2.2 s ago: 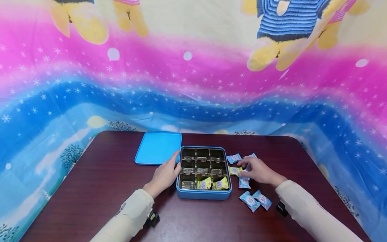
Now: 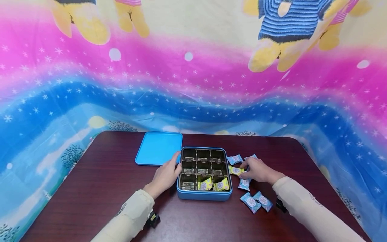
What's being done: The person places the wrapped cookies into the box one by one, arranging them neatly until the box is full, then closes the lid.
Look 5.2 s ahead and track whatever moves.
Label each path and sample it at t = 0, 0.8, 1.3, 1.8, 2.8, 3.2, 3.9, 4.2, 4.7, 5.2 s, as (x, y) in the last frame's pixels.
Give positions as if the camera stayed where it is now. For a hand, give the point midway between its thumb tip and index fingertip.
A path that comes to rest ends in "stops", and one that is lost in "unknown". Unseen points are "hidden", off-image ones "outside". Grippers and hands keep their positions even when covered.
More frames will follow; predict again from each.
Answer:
yellow wrapped cookie: (236, 171) (239, 172) (239, 174) (240, 174) (240, 171) (239, 171) (238, 169) (236, 169) (231, 171) (223, 171)
right hand: (241, 175) (244, 173) (243, 176) (244, 176) (245, 173) (244, 171) (243, 168) (240, 168) (235, 170) (227, 169)

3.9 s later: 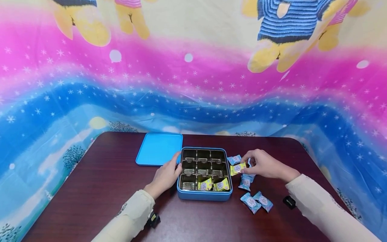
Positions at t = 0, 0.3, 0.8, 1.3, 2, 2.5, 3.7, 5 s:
yellow wrapped cookie: (238, 169) (236, 169) (231, 171) (223, 171) (215, 173) (208, 174) (197, 179) (191, 184)
right hand: (243, 168) (240, 168) (235, 170) (227, 169) (218, 172) (211, 172) (198, 177) (194, 184)

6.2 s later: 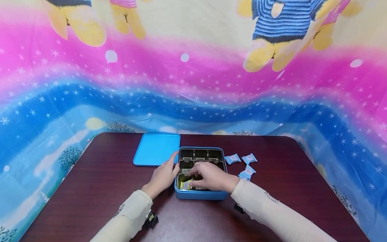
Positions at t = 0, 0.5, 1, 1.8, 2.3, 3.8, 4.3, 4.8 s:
right hand: (189, 181) (194, 177) (203, 172) (216, 168) (223, 167) (244, 179) (245, 182) (246, 183)

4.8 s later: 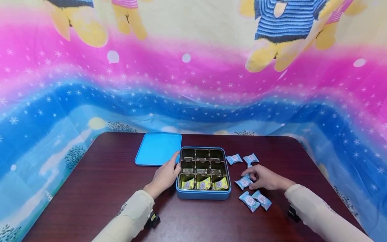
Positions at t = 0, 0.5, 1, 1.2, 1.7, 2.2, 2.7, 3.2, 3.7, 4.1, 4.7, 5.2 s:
blue wrapped cookie: (244, 182) (243, 182) (242, 177) (242, 175) (241, 170) (239, 167) (234, 165) (229, 165) (224, 166) (222, 167) (220, 168) (218, 170)
right hand: (247, 183) (247, 183) (246, 180) (246, 177) (244, 172) (241, 168) (237, 167) (232, 166) (227, 168) (225, 169) (223, 169) (220, 170)

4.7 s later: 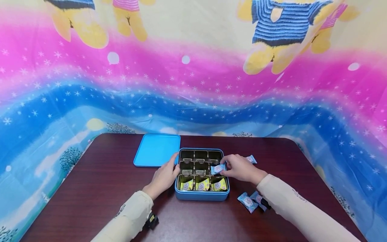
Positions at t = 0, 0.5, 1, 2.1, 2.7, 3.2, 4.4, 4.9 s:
right hand: (221, 170) (219, 170) (218, 171) (217, 168) (225, 165) (231, 164) (248, 165) (250, 167)

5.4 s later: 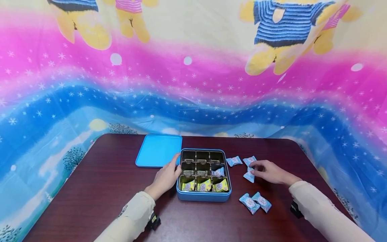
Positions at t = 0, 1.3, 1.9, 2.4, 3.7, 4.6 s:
blue wrapped cookie: (250, 175) (246, 175) (246, 174) (246, 174) (243, 169) (240, 164)
right hand: (252, 170) (252, 176) (252, 176) (252, 177) (250, 173) (243, 167)

